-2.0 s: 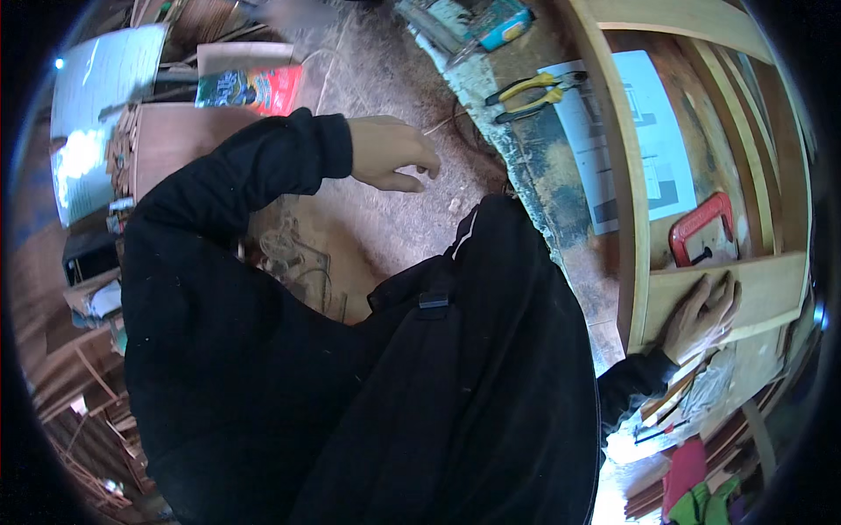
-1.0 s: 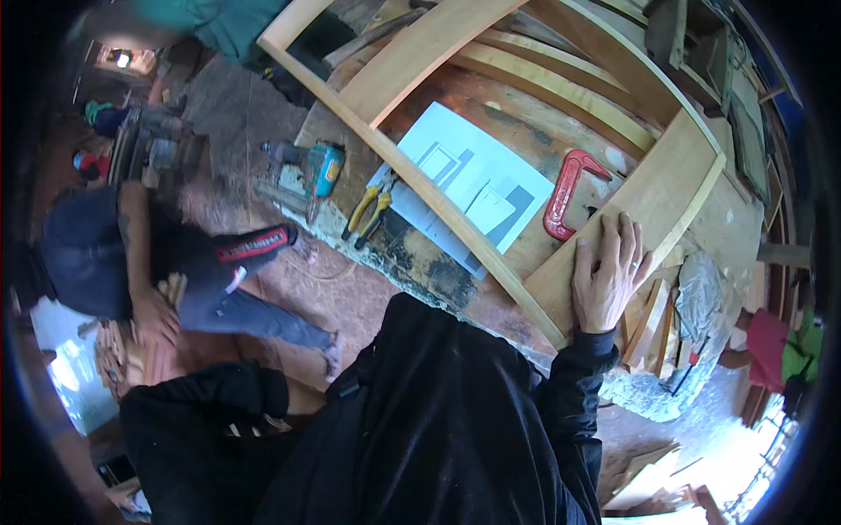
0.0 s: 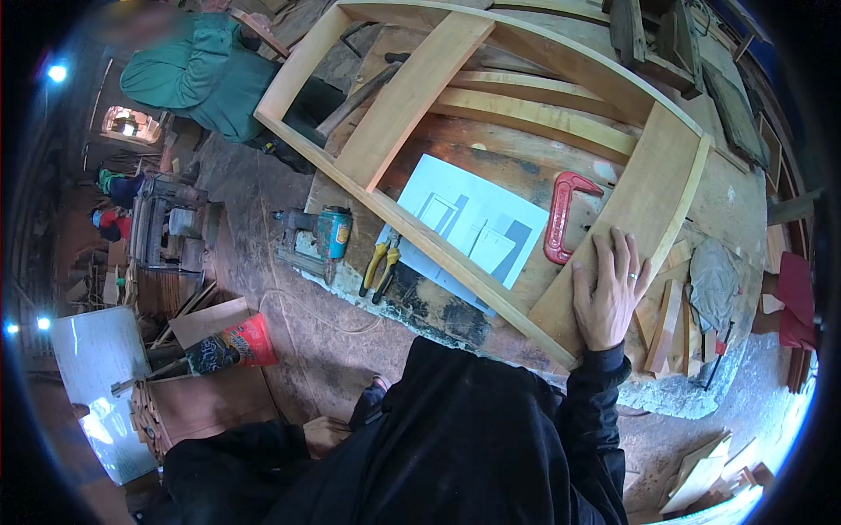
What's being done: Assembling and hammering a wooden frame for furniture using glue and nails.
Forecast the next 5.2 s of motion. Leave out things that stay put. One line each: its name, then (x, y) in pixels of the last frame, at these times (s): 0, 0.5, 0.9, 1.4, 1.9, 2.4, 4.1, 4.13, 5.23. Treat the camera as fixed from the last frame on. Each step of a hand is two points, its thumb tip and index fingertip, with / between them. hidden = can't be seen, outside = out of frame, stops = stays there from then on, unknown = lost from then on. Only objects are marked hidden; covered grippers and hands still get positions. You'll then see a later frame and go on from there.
left hand: (339, 458)/(354, 442) (334, 458)/(351, 447) (340, 458)/(353, 448) (411, 322)/(415, 314) (431, 299)/(432, 285) (431, 292)/(433, 280) (407, 255)/(398, 239) (406, 240)/(395, 223) (429, 187)/(422, 178)
right hand: (583, 266)/(602, 239) (580, 267)/(600, 239) (584, 265)/(605, 238) (577, 268)/(598, 241) (579, 268)/(600, 241) (582, 261)/(602, 234) (563, 261)/(596, 224) (563, 262)/(596, 225) (553, 256)/(584, 222)

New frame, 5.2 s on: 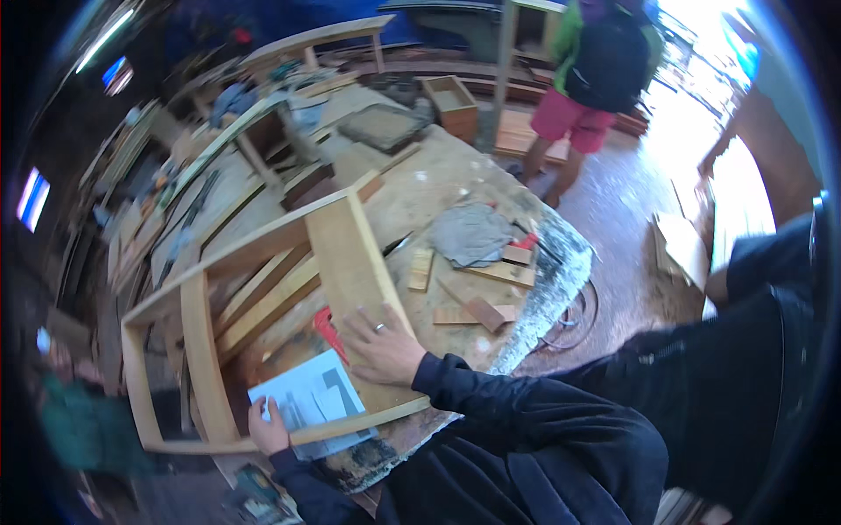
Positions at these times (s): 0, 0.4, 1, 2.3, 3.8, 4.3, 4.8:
small reddish wood offcut: (472, 303) (475, 299) (478, 294) (486, 293) (483, 313) stops
left hand: (270, 401)/(263, 400) (273, 393)/(267, 393) (273, 397)/(268, 396) (278, 386)/(276, 387) stops
right hand: (355, 365)/(347, 328) (458, 301)/(463, 272) (485, 310)/(486, 286) (495, 277)/(487, 256) (365, 334)/(353, 320) stops

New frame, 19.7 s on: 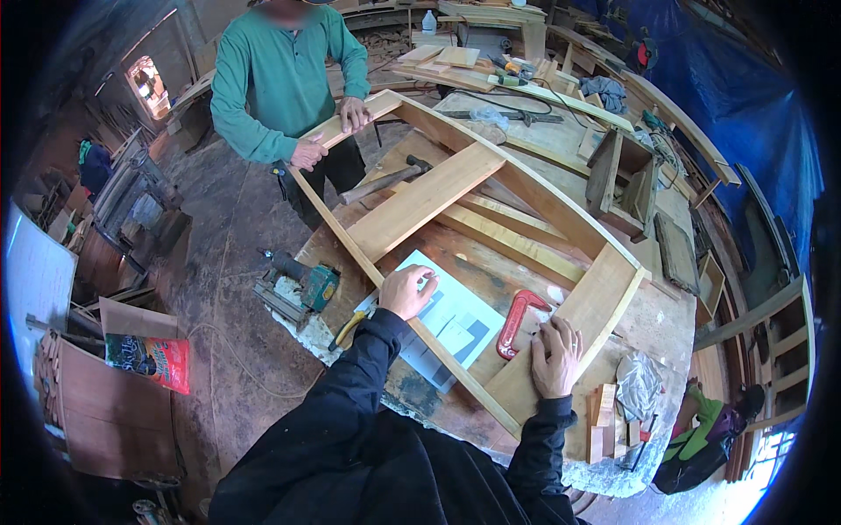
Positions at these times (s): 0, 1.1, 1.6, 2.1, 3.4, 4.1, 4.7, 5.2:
left hand: (437, 277)/(431, 274) (436, 278)/(430, 275) (436, 280)/(430, 278) (442, 280)/(436, 277) (462, 314)/(456, 310) stops
right hand: (539, 342)/(546, 326) (539, 341)/(545, 326) (540, 343)/(546, 327) (543, 339)/(549, 326) (566, 347)/(577, 327) stops

